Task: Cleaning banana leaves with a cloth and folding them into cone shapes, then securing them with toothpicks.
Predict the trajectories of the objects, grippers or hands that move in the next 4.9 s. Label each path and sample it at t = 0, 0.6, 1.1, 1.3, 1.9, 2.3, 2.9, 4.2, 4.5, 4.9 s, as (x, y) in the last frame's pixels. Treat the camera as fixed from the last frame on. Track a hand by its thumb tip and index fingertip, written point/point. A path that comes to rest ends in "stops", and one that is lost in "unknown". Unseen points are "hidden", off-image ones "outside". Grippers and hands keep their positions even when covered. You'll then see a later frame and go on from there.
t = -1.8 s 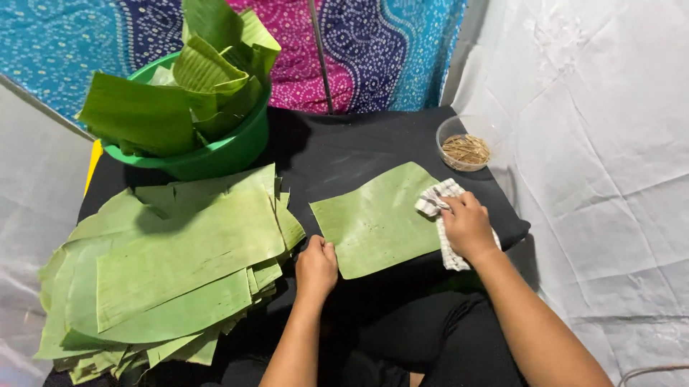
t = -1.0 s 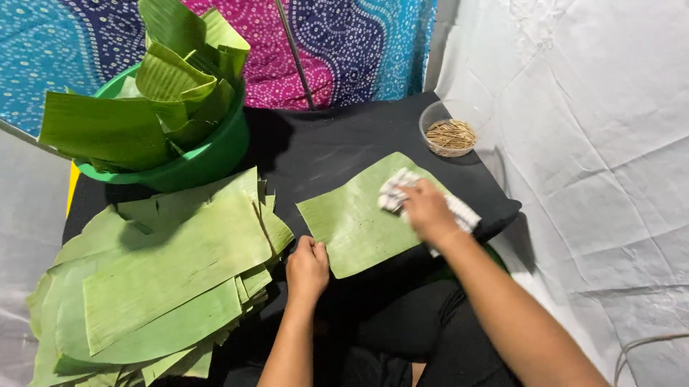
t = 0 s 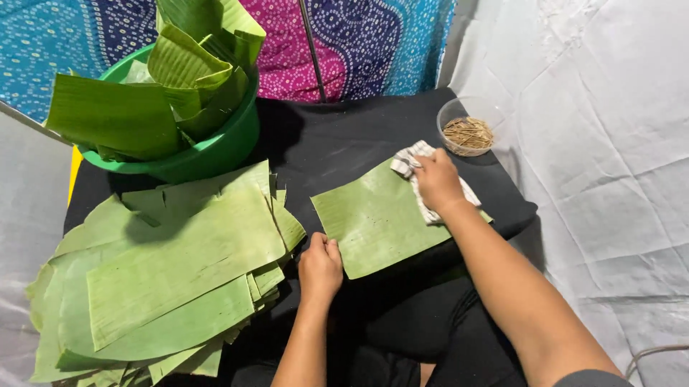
green banana leaf piece: (385, 217) (392, 225) (415, 257) (414, 224) (394, 224) (381, 209) (387, 197) (375, 212) (396, 195) (377, 210)
white checkered cloth: (424, 174) (517, 225) (517, 225) (517, 225) (484, 193) (484, 196) (359, 230) (425, 184) (343, 224) (416, 161)
left hand: (334, 244)/(331, 248) (340, 255)/(343, 241) (378, 290)/(392, 277) (323, 236)/(322, 237) (328, 240)/(331, 251) (324, 233)/(326, 243) (331, 247)/(326, 243) (332, 238)/(331, 243) stops
right hand: (415, 171)/(416, 163) (424, 263)/(428, 226) (453, 257)/(445, 235) (516, 203)/(518, 190) (464, 203)/(472, 185) (490, 191)/(492, 178) (352, 246)/(329, 230) (430, 185)/(422, 169) (345, 236)/(330, 223) (414, 160)/(413, 149)

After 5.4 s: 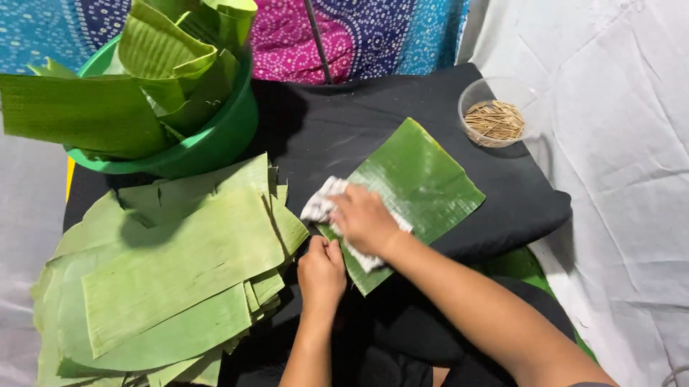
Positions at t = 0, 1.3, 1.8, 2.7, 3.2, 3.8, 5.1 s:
green banana leaf piece: (409, 193) (398, 205) (457, 243) (413, 295) (411, 229) (409, 230) (447, 381)
white checkered cloth: (339, 215) (518, 199) (496, 270) stops
left hand: (335, 244)/(331, 251) (338, 255)/(338, 260) (337, 289)/(336, 280) (371, 252)/(374, 244) (397, 347)/(368, 300) (367, 303)/(370, 297) (461, 308)/(473, 315)
right hand: (332, 215)/(329, 198) (507, 188)/(508, 168) (626, 189)/(573, 192) (403, 249)/(366, 193) (500, 174)/(499, 166) (471, 195)/(483, 175) (487, 358)/(467, 359)

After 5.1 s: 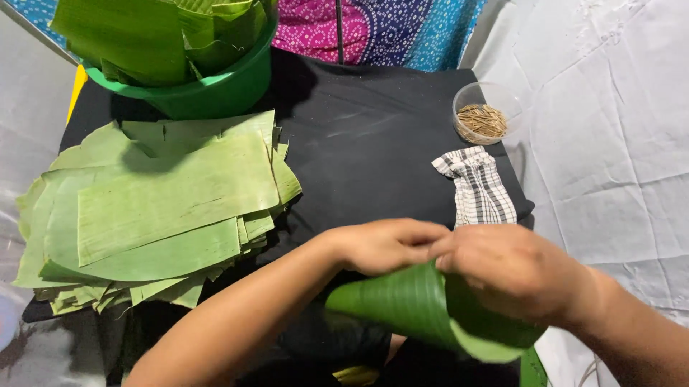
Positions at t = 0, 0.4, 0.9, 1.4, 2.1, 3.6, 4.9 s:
green banana leaf piece: (420, 303) (435, 281) (363, 190) (388, 187) (358, 191) (359, 187) (426, 198)
left hand: (438, 253)/(447, 263) (382, 332)/(405, 293) (386, 236)/(380, 225) (419, 249)/(384, 214) (395, 229)/(370, 201) (408, 262)/(402, 241) (391, 264)/(403, 241)
right hand: (457, 274)/(442, 269) (456, 244)/(438, 230) (414, 283)/(416, 258) (405, 277)/(413, 251) (395, 279)/(399, 267) (398, 265)/(406, 257) (445, 208)/(454, 155)

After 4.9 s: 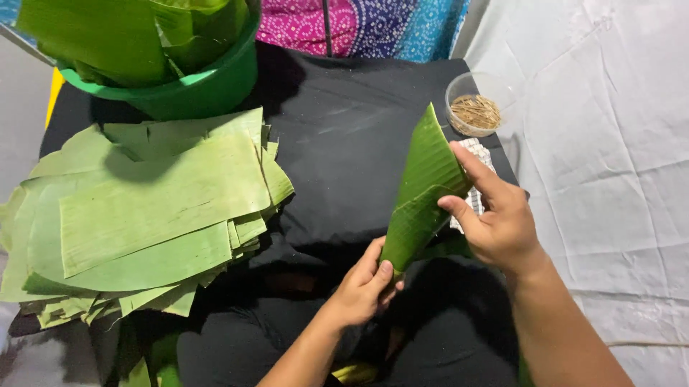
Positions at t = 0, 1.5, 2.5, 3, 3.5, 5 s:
green banana leaf piece: (424, 193) (398, 144) (393, 143) (394, 143) (385, 124) (402, 155)
wooden toothpick: hidden hidden hidden hidden (465, 106) (416, 260)
left hand: (390, 262)/(401, 238) (384, 205)/(388, 187) (378, 194)/(380, 177) (377, 192)/(380, 177) (376, 184)/(380, 172) (402, 247)/(412, 217)
right hand: (445, 204)/(454, 149) (471, 156)/(473, 137) (462, 102)/(457, 106) (457, 105)/(457, 113) (463, 106)/(464, 106) (432, 275)/(423, 264)

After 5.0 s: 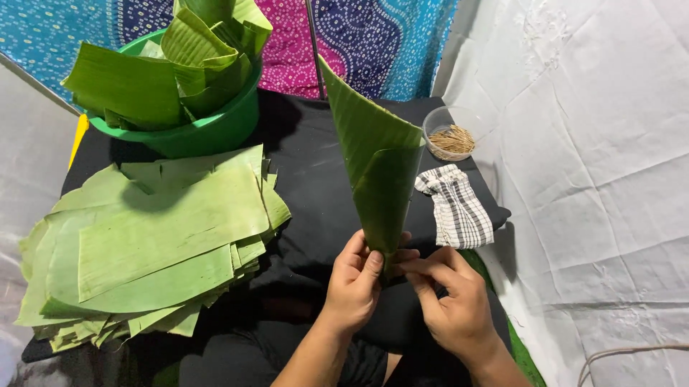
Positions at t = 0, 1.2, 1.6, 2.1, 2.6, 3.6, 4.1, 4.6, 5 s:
green banana leaf piece: (379, 172) (380, 175) (377, 177) (364, 189) (398, 228) (346, 227) (352, 207) (343, 226) (340, 214)
white checkered cloth: (456, 206) (456, 206) (456, 206) (456, 206) (456, 206) (441, 189) (332, 236) (354, 187) (328, 226)
left hand: (382, 252)/(392, 227) (384, 259)/(397, 239) (380, 260)/(394, 238) (375, 263)/(382, 242) (362, 308)/(386, 263) (336, 262)/(348, 267) (339, 267)/(351, 270) stops
right hand: (411, 279)/(402, 269) (411, 272)/(406, 268) (404, 275)/(404, 264) (391, 284)/(396, 270) (408, 237)/(424, 193) (451, 185)/(451, 170) (347, 262)/(325, 241) (374, 200)/(356, 184) (342, 238)/(322, 225)

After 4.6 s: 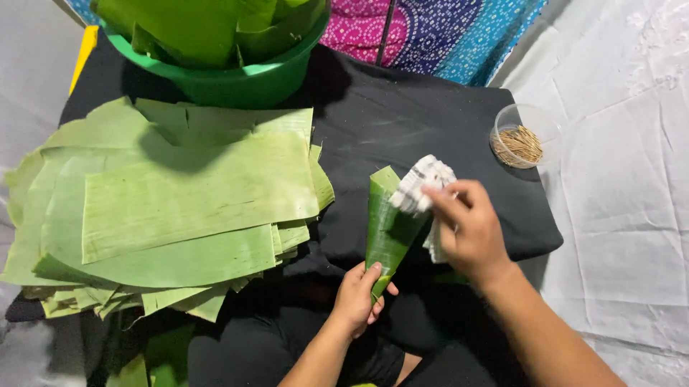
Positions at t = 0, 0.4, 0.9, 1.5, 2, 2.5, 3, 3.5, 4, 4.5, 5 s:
green banana leaf piece: (388, 228) (386, 214) (387, 232) (389, 240) (396, 213) (394, 229) (431, 211) (407, 192) (399, 203) (407, 195) (400, 216)
white checkered cloth: (426, 193) (379, 229) (408, 191) (393, 195) (375, 241) (429, 186) (479, 194) (479, 194) (456, 189) (375, 239) (429, 177)
wooden toothpick: hidden hidden hidden hidden (379, 295) (384, 301) (397, 283) (409, 266) (396, 269) (397, 273) (399, 276)
left hand: (375, 265)/(388, 271) (377, 268)/(391, 274) (376, 269)/(391, 275) (380, 270)/(394, 276) (375, 273)/(382, 285) (380, 273)/(388, 271) (383, 283)/(388, 245) (399, 264)/(398, 266) (388, 253)/(397, 261) (387, 259)/(396, 267) (388, 260)/(398, 272)
right hand: (441, 211)/(426, 190) (389, 244)/(370, 225) (425, 212)/(405, 186) (402, 204)/(384, 188) (384, 264)/(363, 245) (442, 183)/(429, 163) (424, 238)/(451, 199) (430, 198)/(443, 164) (451, 195)/(452, 174) (388, 268)/(367, 243) (443, 186)/(424, 163)

